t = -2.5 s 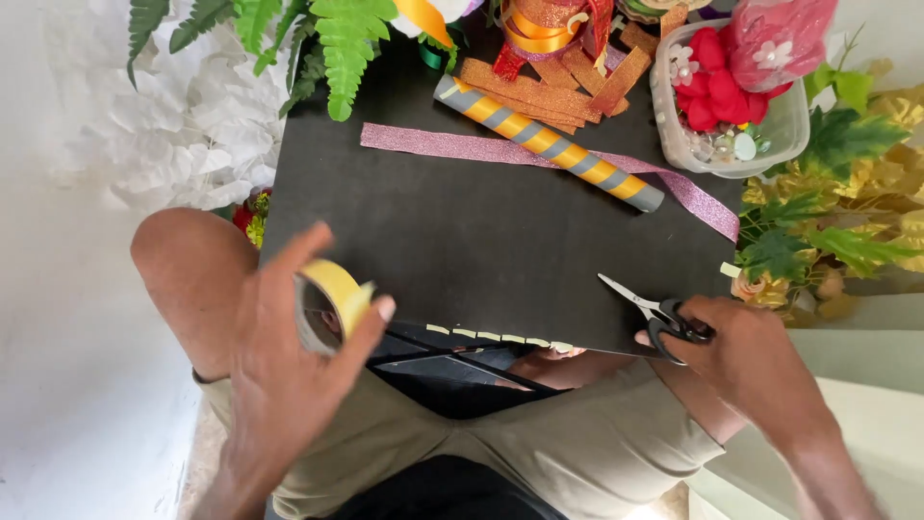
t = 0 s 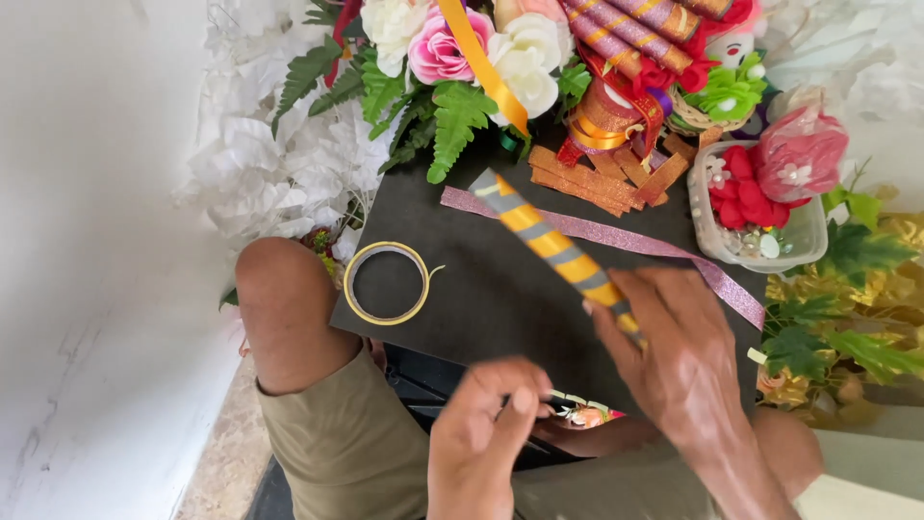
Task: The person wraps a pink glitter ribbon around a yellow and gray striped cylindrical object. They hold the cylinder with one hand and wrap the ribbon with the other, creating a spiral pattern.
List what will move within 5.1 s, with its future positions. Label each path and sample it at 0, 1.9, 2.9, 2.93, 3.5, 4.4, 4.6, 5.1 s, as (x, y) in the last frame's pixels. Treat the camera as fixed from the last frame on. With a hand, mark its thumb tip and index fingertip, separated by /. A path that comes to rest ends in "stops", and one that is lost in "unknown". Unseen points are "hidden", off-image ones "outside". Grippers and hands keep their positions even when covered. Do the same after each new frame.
yellow and gray striped cylinder: (563, 257) (539, 435) (532, 384) (532, 383) (537, 391) (512, 399) stops
pink glitter ribbon: (614, 235) (729, 507) (580, 389) (582, 390) (589, 393) stops
left hand: (516, 373)/(500, 331) (581, 363)/(605, 401) (585, 372)/(560, 401) (584, 371)/(556, 402) (588, 369)/(557, 406) (594, 376)/(559, 394) stops
right hand: (591, 305)/(610, 276) outside/(772, 516) (595, 382)/(581, 389) (598, 382)/(583, 389) (599, 377)/(592, 385) (603, 376)/(595, 394) stops

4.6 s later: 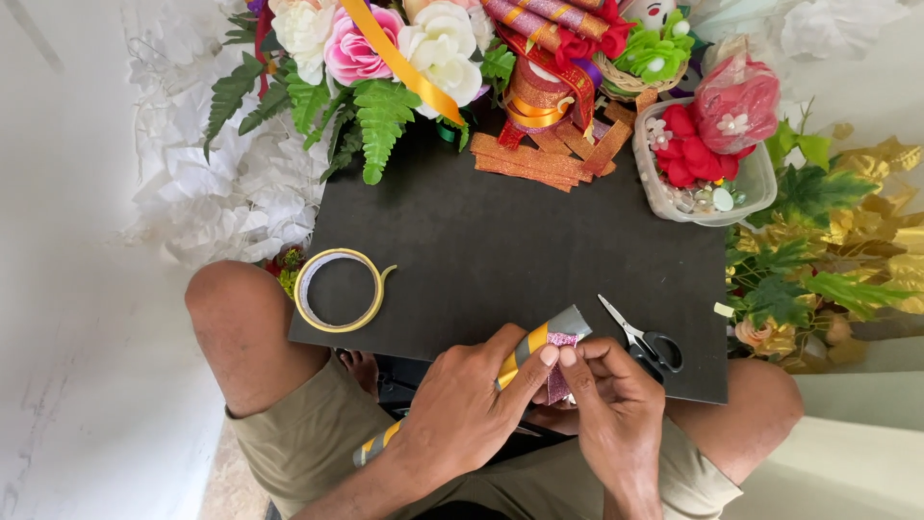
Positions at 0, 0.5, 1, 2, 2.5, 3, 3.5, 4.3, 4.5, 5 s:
yellow and gray striped cylinder: (474, 387) (476, 387) (461, 373) (471, 379) (453, 378) (456, 366) (447, 306) (461, 248) (457, 253) (454, 258)
pink glitter ribbon: (557, 373) (559, 374) (565, 366) (567, 372) (562, 375) (564, 368) (539, 337) (539, 291) (532, 292) (528, 295)
small pale yellow tape piece: hidden hidden hidden hidden hidden (575, 384) (611, 328) (594, 226) (576, 232) (572, 236)
left hand: (552, 352)/(518, 376) (554, 351)/(523, 372) (557, 362)/(509, 365) (569, 362)/(518, 389) (553, 366)/(502, 387) (554, 362)/(507, 367) (548, 298)/(501, 317) (572, 229)/(526, 258) (570, 244)/(540, 256) (571, 237)/(525, 266)
right hand: (565, 353)/(559, 369) (568, 352)/(564, 373) (575, 362)/(596, 305) (575, 372)/(583, 326) (599, 384)/(591, 380) (574, 384)/(570, 394) (623, 330)/(626, 335) (600, 223)/(603, 229) (587, 226)/(587, 233) (579, 229)/(586, 238)

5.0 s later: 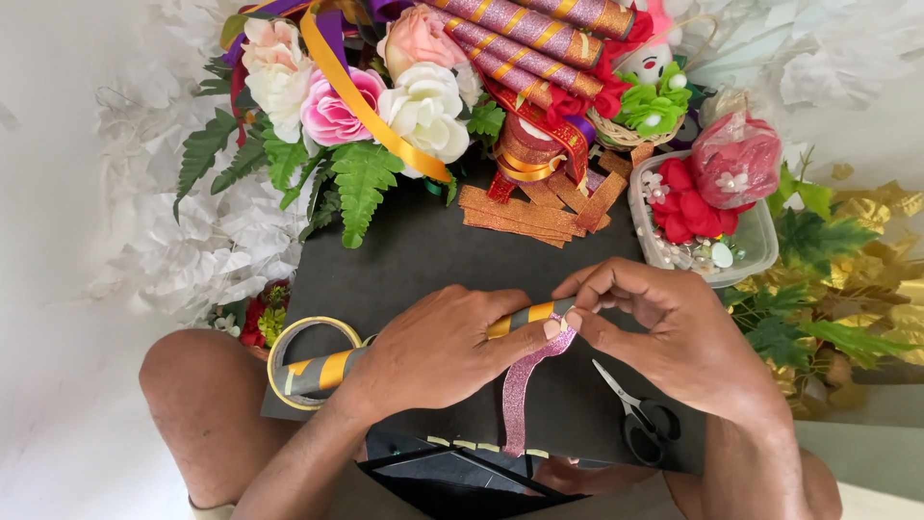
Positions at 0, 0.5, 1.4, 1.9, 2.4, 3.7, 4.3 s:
yellow and gray striped cylinder: (436, 344) (434, 347) (433, 349) (447, 348) (447, 347) (442, 356) (459, 351)
pink glitter ribbon: (515, 387) (512, 388) (511, 397) (523, 387) (519, 388) (517, 401) (538, 386)
small pale yellow tape piece: (563, 322) (568, 307) (571, 305) (572, 303) (574, 304) hidden (575, 288)
left hand: (561, 330)/(513, 347) (561, 330)/(503, 351) (562, 331)/(508, 346) (566, 327)/(506, 352) (566, 328)/(503, 352) (559, 332)/(518, 335) (567, 309)/(504, 342)
right hand: (571, 315)/(578, 324) (570, 320)/(578, 286) (575, 308)/(555, 295) (571, 314)/(566, 310) (570, 319)/(566, 304) (575, 292)/(561, 295) (571, 309)/(555, 271)

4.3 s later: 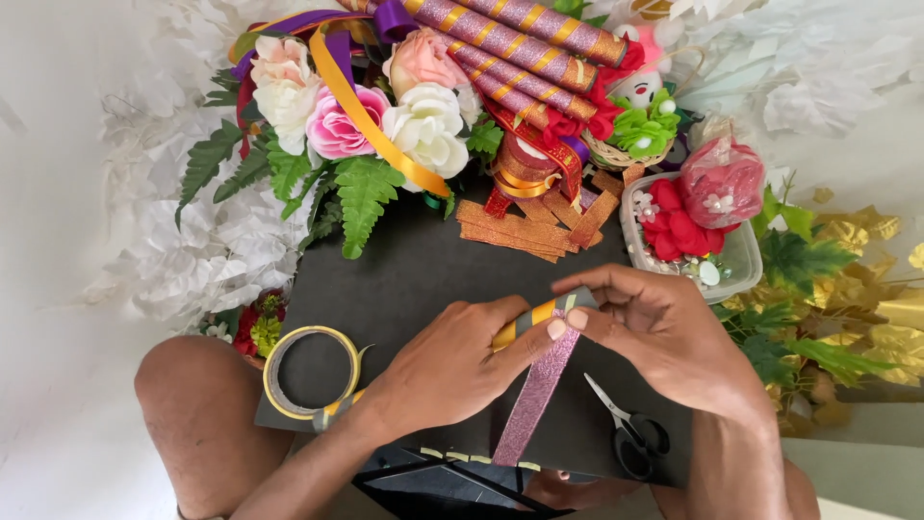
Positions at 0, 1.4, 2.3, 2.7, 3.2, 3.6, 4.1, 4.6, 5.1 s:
yellow and gray striped cylinder: (456, 361) (483, 371) (479, 376) (483, 376) (498, 371) (506, 357) (493, 354) (492, 360) (488, 367)
pink glitter ribbon: (533, 397) (588, 379) (590, 374) (579, 368) (580, 364) (581, 364) (584, 370) (591, 374) (594, 375)
small pale yellow tape piece: (570, 302) (551, 257) (543, 255) (545, 259) (554, 257) hidden hidden hidden hidden
left hand: (563, 321)/(501, 353) (529, 249)/(518, 332) (529, 250)/(517, 334) (527, 256)/(515, 338) (535, 255)/(535, 352) (543, 266)/(529, 348) (531, 251)/(514, 334) stops
right hand: (566, 322)/(550, 285) (556, 319)/(555, 337) (549, 308)/(556, 329) (545, 310)/(553, 323) (554, 304)/(537, 306) (555, 300)/(541, 307) (549, 305)/(546, 327) (551, 305)/(554, 330) (549, 305)/(556, 330)

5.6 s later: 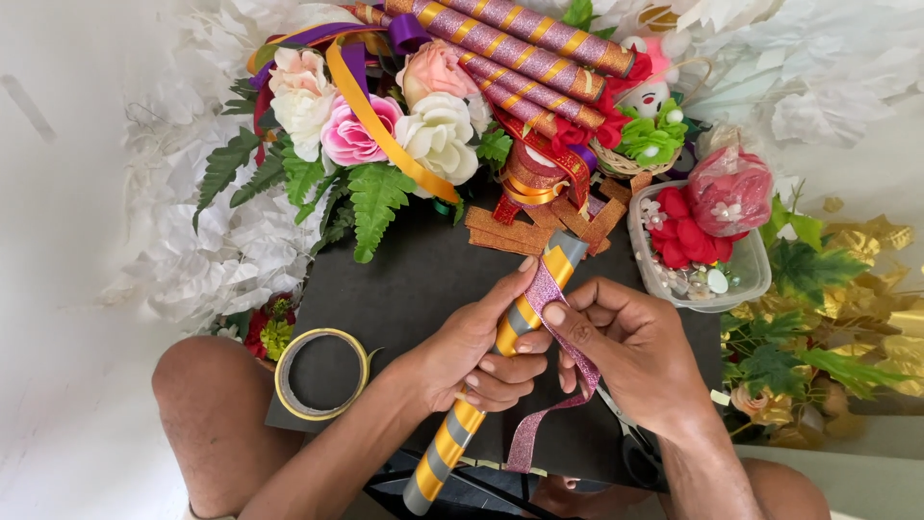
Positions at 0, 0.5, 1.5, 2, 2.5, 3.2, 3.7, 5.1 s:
yellow and gray striped cylinder: (495, 373) (497, 379) (498, 350) (501, 350) (502, 351) (499, 360) (500, 361) (511, 350)
pink glitter ribbon: (589, 373) (596, 370) (593, 373) (606, 382) (610, 382) (610, 384) (607, 380) (592, 371)
left hand: (532, 260)/(516, 346) (541, 261)/(534, 360) (529, 248)/(512, 340) (534, 248)/(515, 337) (536, 249)/(518, 338) (533, 254)/(519, 346) (532, 258)/(518, 349) (548, 270)/(533, 348)
right hand: (551, 314)/(556, 331) (555, 315)/(544, 329) (552, 312)/(550, 337) (563, 317)/(563, 344) (567, 314)/(570, 344) (560, 310)/(561, 339) (557, 311)/(553, 335) (556, 309)/(545, 312)

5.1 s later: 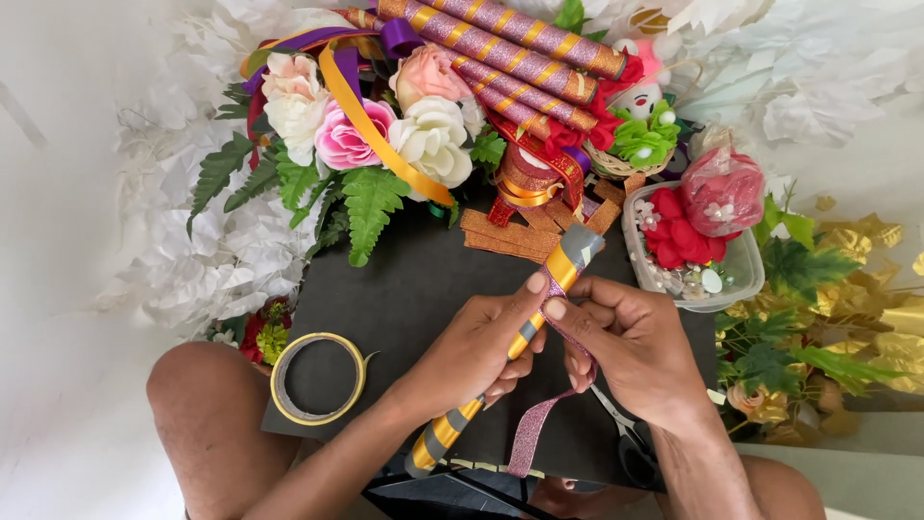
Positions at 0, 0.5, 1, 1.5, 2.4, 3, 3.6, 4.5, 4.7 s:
small pale yellow tape piece: (589, 253) (584, 253) (568, 241) (568, 240) (567, 250) (578, 244) (561, 231) stops
left hand: (542, 271)/(529, 349) (543, 274)/(523, 349) (529, 256)/(517, 342) (529, 259)/(518, 346) (526, 267)/(511, 351) (541, 273)/(530, 355) (537, 266)/(517, 344) (527, 256)/(516, 346) (529, 259)/(515, 347)
right hand: (551, 309)/(541, 313) (553, 311)/(545, 326) (555, 317)/(561, 348) (554, 316)/(555, 342) (547, 320)/(526, 305) (555, 313)/(540, 306) (551, 311)/(552, 332) (552, 314)/(553, 342) (551, 315)/(554, 344)

